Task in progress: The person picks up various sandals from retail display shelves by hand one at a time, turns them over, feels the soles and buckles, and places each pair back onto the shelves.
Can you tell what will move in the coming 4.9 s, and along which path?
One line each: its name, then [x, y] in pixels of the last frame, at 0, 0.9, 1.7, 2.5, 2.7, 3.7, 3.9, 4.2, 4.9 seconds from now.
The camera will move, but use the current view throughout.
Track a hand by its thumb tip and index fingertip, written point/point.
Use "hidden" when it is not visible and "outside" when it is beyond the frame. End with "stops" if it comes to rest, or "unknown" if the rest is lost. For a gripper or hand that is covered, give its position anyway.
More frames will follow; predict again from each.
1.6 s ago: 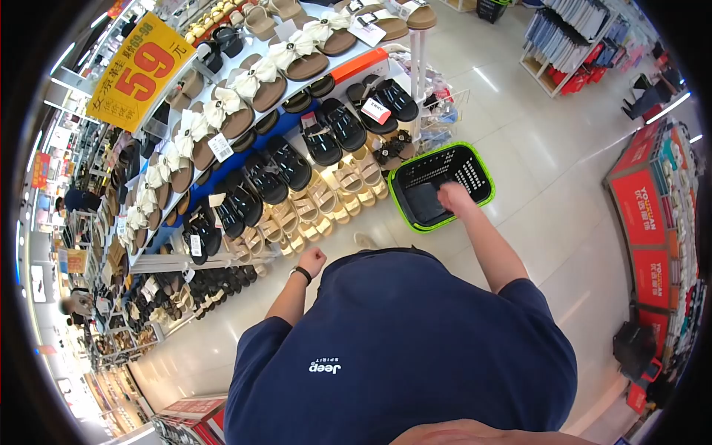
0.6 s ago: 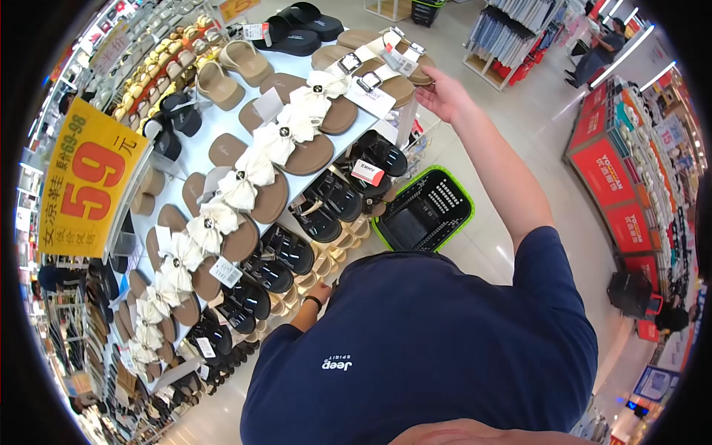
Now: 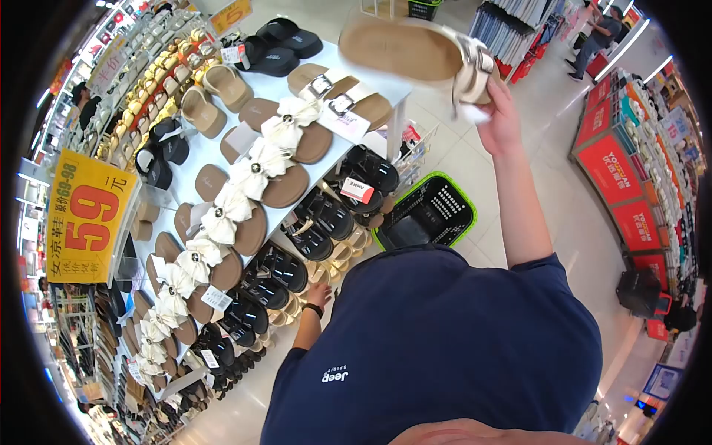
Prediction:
white double-buckle slide sandal: [421, 58] [477, 199] [427, 260] [439, 251] [442, 251] [444, 252] [441, 251] [450, 251] [445, 260]
left hand: [326, 283]/[327, 283] [471, 203]/[479, 191] [430, 266]/[428, 244] [425, 260]/[435, 236] [427, 267]/[436, 239] [427, 266]/[439, 238] [428, 268]/[433, 239] [436, 265]/[427, 250] [433, 278]/[427, 272]
right hand: [493, 80]/[478, 73] [490, 133]/[479, 140] [464, 266]/[451, 246] [481, 250]/[466, 237] [484, 260]/[475, 245] [482, 261]/[473, 246] [482, 262]/[473, 247] [474, 264]/[463, 244] [463, 282]/[450, 260]

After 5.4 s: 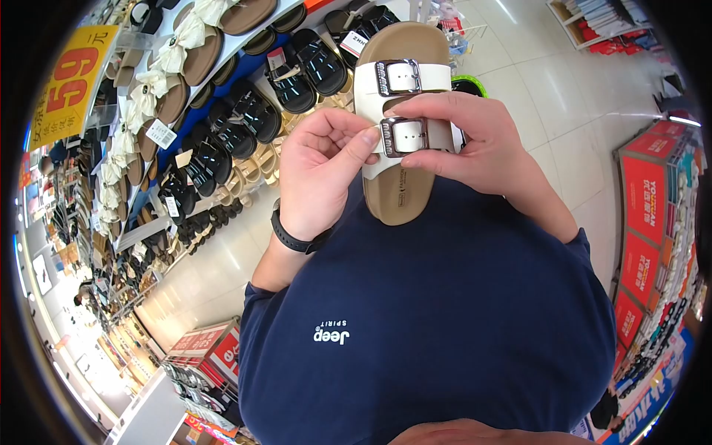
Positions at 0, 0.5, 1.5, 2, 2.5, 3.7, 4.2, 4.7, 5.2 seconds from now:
white double-buckle slide sandal: [402, 120] [404, 123] [398, 129] [400, 120] [389, 121] [360, 105] [379, 118] stops
left hand: [369, 132]/[367, 125] [375, 131]/[375, 121] [376, 142]/[382, 134] [384, 143]/[383, 113] [406, 154]/[381, 110] [379, 144]/[366, 108] [408, 157]/[391, 103] [411, 164]/[400, 116] [409, 155]/[395, 111]
right hand: [412, 159]/[400, 111] [413, 159]/[402, 115] [408, 165]/[399, 122] [413, 143]/[413, 112] [415, 132]/[424, 113] [414, 110]/[413, 92] [416, 122]/[426, 122] [427, 124]/[428, 133] [431, 115]/[429, 125]

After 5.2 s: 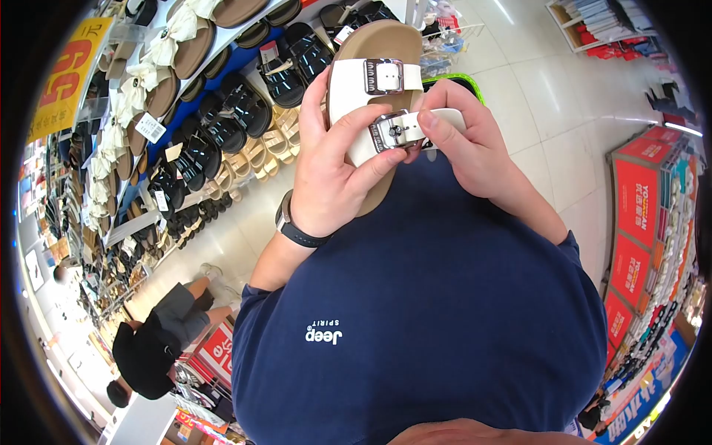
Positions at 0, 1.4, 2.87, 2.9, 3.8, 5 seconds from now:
white double-buckle slide sandal: [374, 113] [386, 118] [386, 119] [387, 120] [386, 126] [360, 131]
left hand: [399, 154]/[386, 109] [379, 151]/[373, 124] [382, 154]/[397, 120] [382, 154]/[396, 120] [373, 149]/[384, 118] [355, 131]/[365, 118]
right hand: [423, 114]/[421, 124] [416, 135]/[433, 135] [407, 128]/[418, 129] [406, 127]/[417, 128] [398, 131]/[403, 128] [382, 144]/[361, 108]

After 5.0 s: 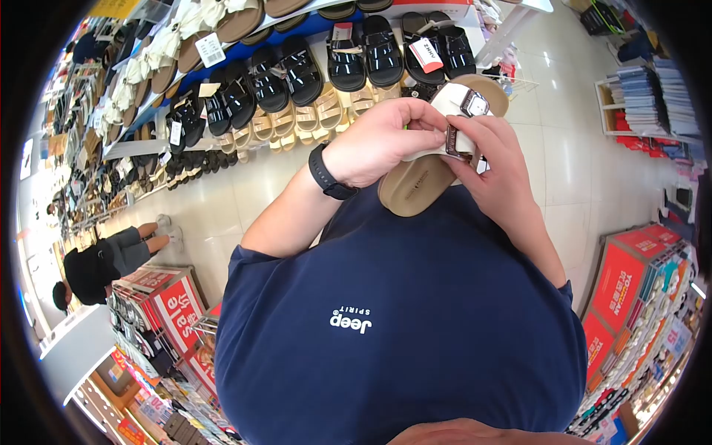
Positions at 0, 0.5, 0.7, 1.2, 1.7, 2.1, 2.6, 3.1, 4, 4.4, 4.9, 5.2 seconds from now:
white double-buckle slide sandal: [443, 139] [443, 141] [449, 141] [478, 132] [439, 108] [518, 124] [593, 60] outside outside outside stops
left hand: [442, 137]/[450, 129] [443, 135]/[446, 137] [441, 131]/[445, 135] [440, 136]/[445, 118] [407, 62]/[413, 58] [512, 110]/[511, 108] [490, 134]/[514, 141] [409, 148]/[415, 150] [402, 142]/[404, 145] [399, 148]/[399, 151] [441, 162]/[441, 168] [512, 203]/[513, 204]
right hand: [454, 158]/[455, 120] [457, 158]/[462, 126] [458, 158]/[466, 127] [512, 130]/[522, 104] [569, 154]/[579, 120] [579, 152]/[564, 151] [601, 121]/[588, 110] [567, 9]/[551, 19] outside outside/[569, 4] [503, 221]/[507, 221] [479, 278]/[476, 278]

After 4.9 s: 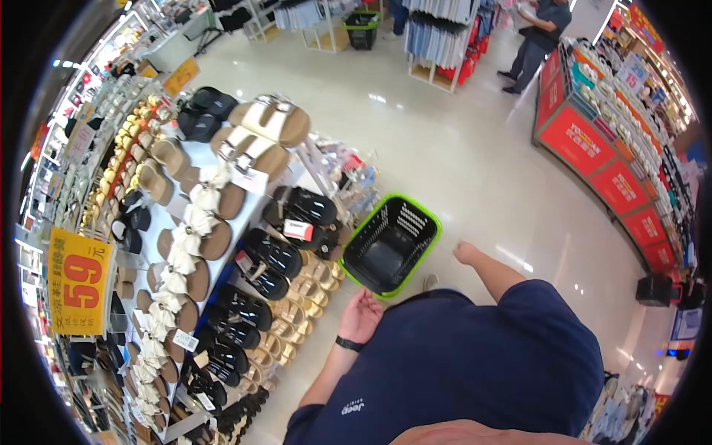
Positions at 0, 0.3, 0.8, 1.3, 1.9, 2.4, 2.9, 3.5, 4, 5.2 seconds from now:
left hand: [361, 290]/[364, 293] [420, 261]/[421, 260] [530, 196]/[528, 200] [521, 171]/[519, 172] [457, 81]/[455, 81] [392, 60]/[391, 62] [354, 33]/[355, 34] [277, 47]/[276, 49] [222, 95]/[223, 94] [138, 186]/[140, 186]
right hand: [455, 251]/[459, 248] [489, 296]/[488, 297] [523, 245]/[520, 247] [527, 239]/[528, 243] [507, 166]/[509, 170] [460, 102]/[461, 105] [395, 51]/[396, 52] [338, 49]/[341, 51] [279, 67]/[281, 68] [167, 166]/[169, 165]

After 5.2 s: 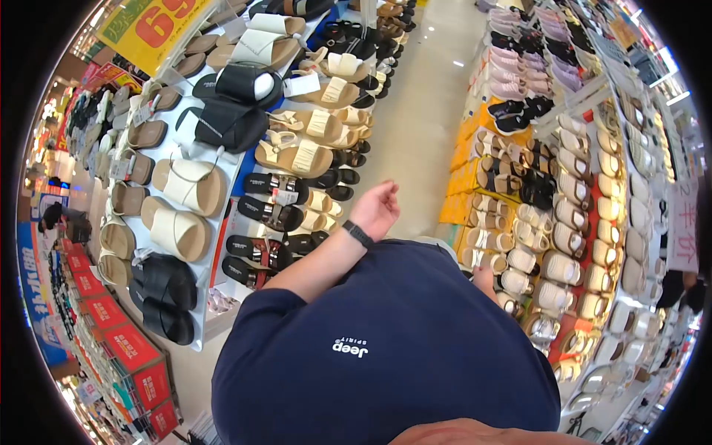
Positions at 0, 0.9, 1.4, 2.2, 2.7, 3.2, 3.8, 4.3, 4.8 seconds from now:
cream ankle-strap platform sandal: [323, 92] [323, 92] [323, 92] [323, 92] [323, 92] [321, 90] [370, 83] [369, 103] [375, 111]
left hand: [388, 183]/[389, 185] [399, 120]/[404, 122] [402, 129]/[406, 129] [380, 175]/[381, 177] [358, 216]/[360, 218] [360, 197]/[362, 198] [363, 146]/[368, 146] [349, 130]/[351, 125] [353, 143]/[355, 135]
right hand: [475, 266]/[475, 270] [461, 138]/[463, 141] [454, 144]/[455, 145] [466, 169]/[468, 169] [409, 124]/[408, 128] [344, 90]/[342, 94] [403, 67]/[397, 74] [394, 64]/[379, 66] [396, 75]/[390, 76]

